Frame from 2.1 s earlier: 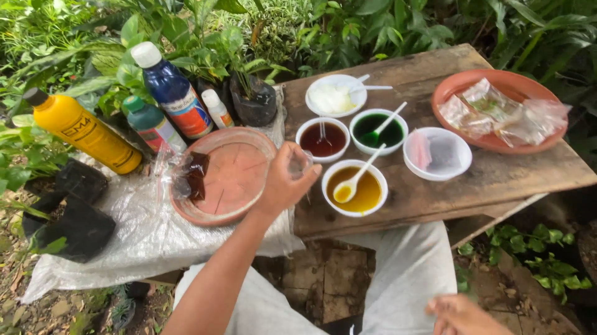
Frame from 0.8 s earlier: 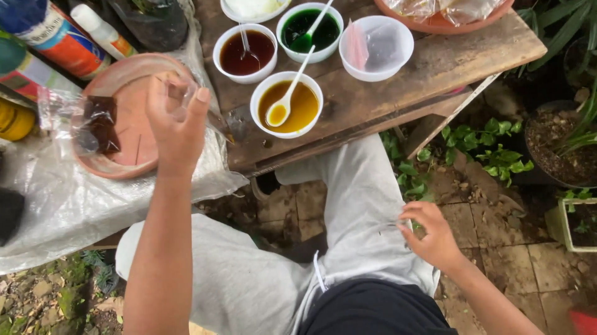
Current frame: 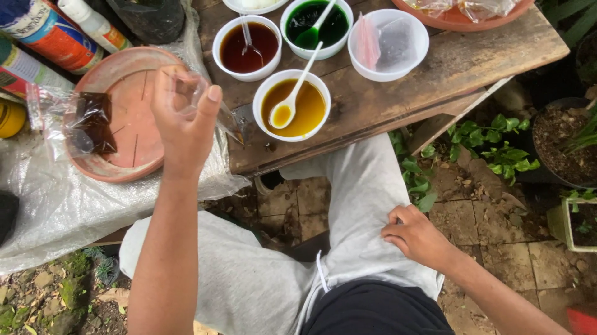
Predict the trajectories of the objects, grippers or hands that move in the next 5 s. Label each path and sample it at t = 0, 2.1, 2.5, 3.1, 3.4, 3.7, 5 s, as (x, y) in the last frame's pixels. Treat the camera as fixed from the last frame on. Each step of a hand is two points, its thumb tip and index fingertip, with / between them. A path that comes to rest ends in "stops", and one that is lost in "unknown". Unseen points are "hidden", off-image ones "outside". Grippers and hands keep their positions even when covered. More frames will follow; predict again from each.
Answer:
small clear plastic zip bag: (198, 99) (187, 93) (185, 90) (204, 92) (214, 93) (217, 100) (221, 105)
white plastic spoon: (291, 99) (291, 99) (291, 99) (291, 99) (290, 99) (298, 102) (237, 54)
left hand: (216, 85)/(194, 85) (212, 84)/(189, 80) (211, 85)/(191, 82) (230, 94)/(208, 85) (241, 101)/(217, 88) (242, 108)/(220, 96) (248, 104)/(222, 93)

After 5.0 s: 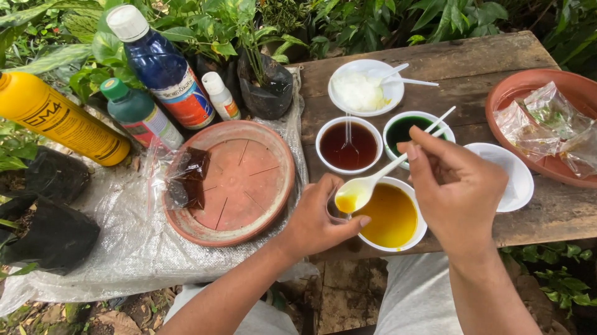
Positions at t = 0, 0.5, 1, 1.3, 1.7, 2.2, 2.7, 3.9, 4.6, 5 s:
white plastic spoon: (375, 178) (372, 201) (418, 192) (416, 197) (417, 197) (417, 198) (417, 199) (390, 200) (411, 210) (422, 227)
right hand: (410, 147)/(413, 131) (405, 204)/(437, 205) (458, 189)/(456, 180) (449, 204)/(447, 198) (448, 207)/(447, 204) (460, 208)/(449, 206) (462, 209)/(452, 207) (449, 220)/(440, 212) (461, 198)/(444, 201) (458, 203)/(442, 204)

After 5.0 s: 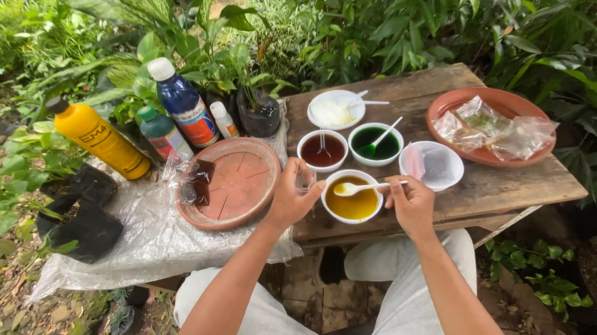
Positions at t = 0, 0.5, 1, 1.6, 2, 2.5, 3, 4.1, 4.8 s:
small clear plastic zip bag: (305, 181) (316, 183) (314, 190) (313, 191) (313, 189) (312, 188) (310, 187) (313, 186) (314, 172)
left hand: (324, 181)/(308, 175) (333, 182)/(315, 176) (343, 200)/(310, 167) (334, 200)/(312, 171) (329, 195)/(312, 169) (328, 191)/(312, 170) (327, 191)/(312, 170) (328, 188)/(314, 169) (325, 176)/(318, 161)

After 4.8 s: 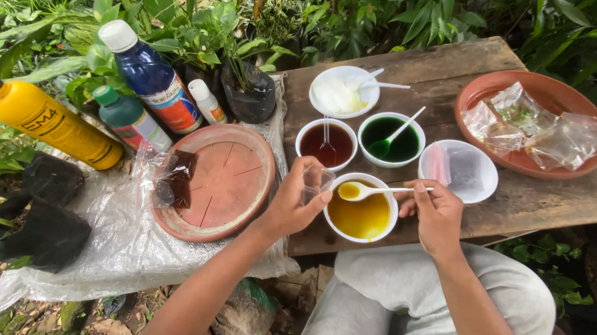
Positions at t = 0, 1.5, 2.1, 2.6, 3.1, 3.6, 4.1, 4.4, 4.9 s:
white plastic spoon: (375, 191) (367, 179) (385, 176) (383, 192) (379, 201) (378, 198) (382, 197) (390, 189) (377, 181)
left hand: (330, 191)/(322, 170) (342, 198)/(326, 171) (341, 196)/(324, 171) (343, 199)/(324, 173) (333, 184)/(324, 169) (326, 183)/(320, 169) (327, 186)/(321, 170) (328, 188)/(322, 171) (332, 191)/(325, 174)
right hand: (419, 182)/(405, 183) (414, 182)/(407, 182) (435, 186)/(424, 183) (426, 183)/(415, 190) (422, 182)/(409, 193) (421, 180)/(408, 190) (428, 180)/(416, 191) (444, 181)/(432, 190) (428, 191)/(418, 192)

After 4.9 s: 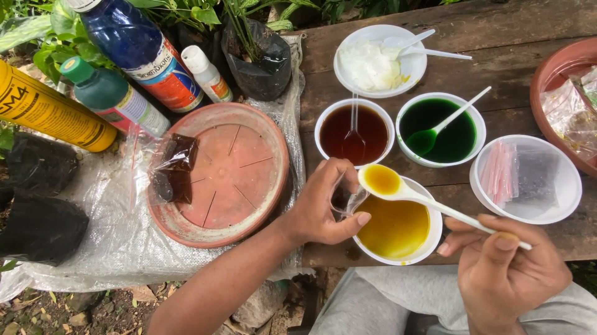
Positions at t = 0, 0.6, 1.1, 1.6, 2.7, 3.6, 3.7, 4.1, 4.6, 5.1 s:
white plastic spoon: (424, 199) (388, 218) (429, 199) (413, 229) (406, 204) (432, 199) (425, 200) (394, 206) (379, 216) (420, 202)
left hand: (363, 213)/(354, 187) (365, 214)/(355, 184) (359, 210)/(350, 182) (353, 207)/(347, 180) (354, 206)/(349, 180) (363, 213)/(351, 184) (365, 214)/(352, 184) (367, 215)/(359, 175) (365, 213)/(353, 184) (351, 201)/(345, 179)
right hand: (505, 230)/(480, 219) (443, 272)/(433, 254) (510, 230)/(485, 217) (474, 196)/(451, 211) (470, 192)/(446, 197) (515, 229)/(486, 215) (505, 238)/(480, 218) (452, 265)/(443, 235) (433, 277)/(424, 256) (500, 220)/(470, 212)

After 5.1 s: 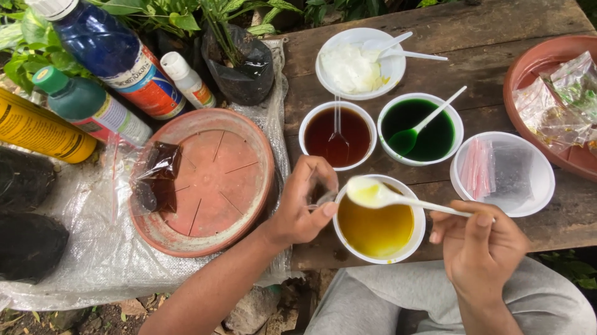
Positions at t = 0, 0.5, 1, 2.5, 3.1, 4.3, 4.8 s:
small clear plastic zip bag: (322, 195) (319, 193) (322, 192) (326, 202) (327, 197) (318, 195) (315, 227)
white plastic spoon: (405, 200) (395, 226) (388, 207) (373, 202) (411, 204) (393, 201) (396, 204)
left hand: (336, 203)/(330, 181) (331, 201)/(327, 177) (335, 202)/(328, 178) (347, 211)/(340, 177) (343, 208)/(333, 184) (338, 206)/(327, 184) (334, 231)/(322, 206)
right hand: (480, 214)/(452, 207) (452, 194)/(429, 208) (449, 191)/(426, 197) (437, 253)/(422, 224) (503, 217)/(468, 211) (460, 188)/(434, 194) (471, 192)/(439, 196)

